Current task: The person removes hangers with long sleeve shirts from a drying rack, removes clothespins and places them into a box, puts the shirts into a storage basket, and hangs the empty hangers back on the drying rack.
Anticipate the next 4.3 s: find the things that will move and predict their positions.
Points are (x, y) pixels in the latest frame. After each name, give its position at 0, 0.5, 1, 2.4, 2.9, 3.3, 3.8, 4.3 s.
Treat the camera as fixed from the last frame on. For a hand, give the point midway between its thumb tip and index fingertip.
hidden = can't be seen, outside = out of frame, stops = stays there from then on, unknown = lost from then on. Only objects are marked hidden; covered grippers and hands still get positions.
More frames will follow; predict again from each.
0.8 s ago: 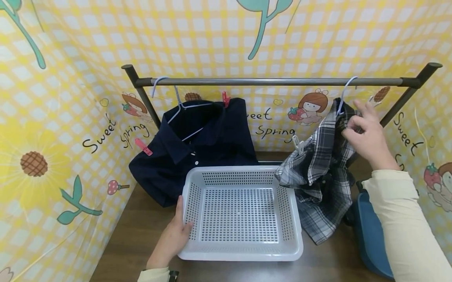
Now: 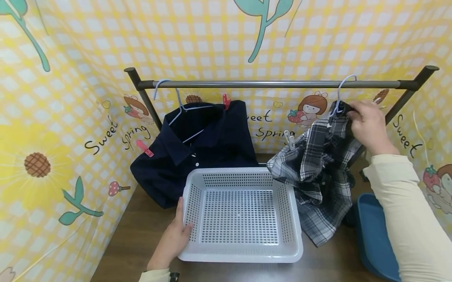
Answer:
black and gray plaid shirt: (321, 168) (322, 165) (323, 172) hidden hidden hidden (330, 193) (317, 204)
light blue wire hanger: (336, 109) (328, 107) (329, 124) hidden hidden hidden (348, 134) (308, 158)
white clothespin: (371, 102) (371, 102) (371, 102) hidden hidden hidden (429, 137) (375, 156)
white clothespin: (290, 141) (280, 140) (276, 159) hidden hidden hidden (271, 164) (250, 183)
left hand: (179, 209) (180, 208) (181, 209) (181, 208) (183, 208) (184, 208) (183, 200) (222, 184)

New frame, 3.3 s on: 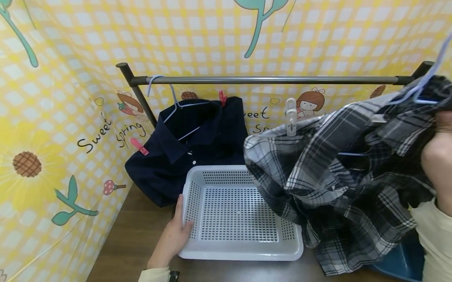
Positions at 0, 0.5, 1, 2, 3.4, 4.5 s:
black and gray plaid shirt: hidden (327, 188) (313, 201) (317, 204) (322, 205) (325, 205)
light blue wire hanger: hidden (346, 129) (305, 155) (314, 156) (305, 159) (304, 159)
white clothespin: hidden (428, 132) (373, 151) hidden (371, 172) (403, 163)
white clothespin: hidden (257, 154) (238, 175) (243, 172) (237, 174) (237, 175)
left hand: (180, 206) (179, 199) (218, 182) (224, 184) (220, 186) (220, 186)

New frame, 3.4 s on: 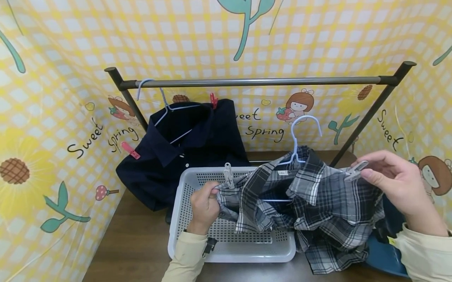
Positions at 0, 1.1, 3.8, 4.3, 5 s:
light blue wire hanger: (294, 159) (293, 159) (285, 155) stops
white clothespin: (357, 170) (387, 160) hidden (380, 236) (380, 236)
right hand: (351, 166) (379, 157) unknown

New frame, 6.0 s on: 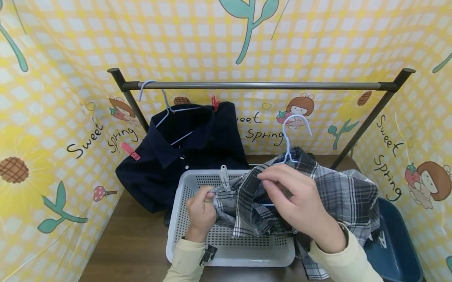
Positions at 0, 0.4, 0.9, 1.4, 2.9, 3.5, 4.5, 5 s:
black and gray plaid shirt: (325, 200) (328, 203) (322, 203) (321, 204) (323, 204) (328, 200) (305, 202) (306, 202)
light blue wire hanger: (288, 157) (289, 159) (292, 161) (291, 162) (291, 161) (289, 148) (281, 156) (280, 156)
white clothespin: (225, 178) (224, 180) (226, 177) (222, 178) (230, 173) (258, 170) (370, 172) (384, 201)
right hand: (254, 180) (238, 175) (218, 173) (212, 181) (220, 173) (246, 169) (361, 171) (373, 197)

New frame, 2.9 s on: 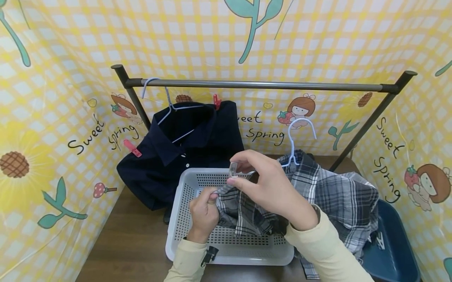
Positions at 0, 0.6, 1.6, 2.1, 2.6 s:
black and gray plaid shirt: (323, 204) (329, 200) (306, 202) stops
light blue wire hanger: (292, 161) (291, 147) (282, 155) stops
white clothespin: (234, 170) (263, 167) (374, 171) (384, 201) (372, 226)
right hand: (223, 171) (248, 168) (362, 172) (373, 198) (367, 228)

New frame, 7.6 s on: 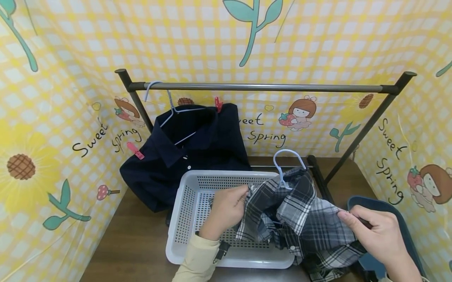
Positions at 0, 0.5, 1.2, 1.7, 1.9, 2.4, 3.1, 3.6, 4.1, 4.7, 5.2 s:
black and gray plaid shirt: (304, 223) (304, 225) (307, 224) (314, 221) (311, 221) (299, 223) (292, 229) (298, 229) (297, 236) (303, 236) (304, 236)
light blue wire hanger: (284, 184) (285, 191) (276, 197) (290, 196) (290, 193) (288, 185) (309, 193) (336, 179) (352, 188) (380, 170) (379, 184)
left hand: (239, 195) (260, 196) (249, 202) (242, 197) (235, 194) (231, 189) (254, 197) (252, 195) (259, 205) (250, 205) (248, 206)
right hand: (336, 218) (338, 224) (344, 215) (368, 196) (356, 203) (326, 200) (295, 189) (331, 171) (299, 181) (351, 169) (368, 173)

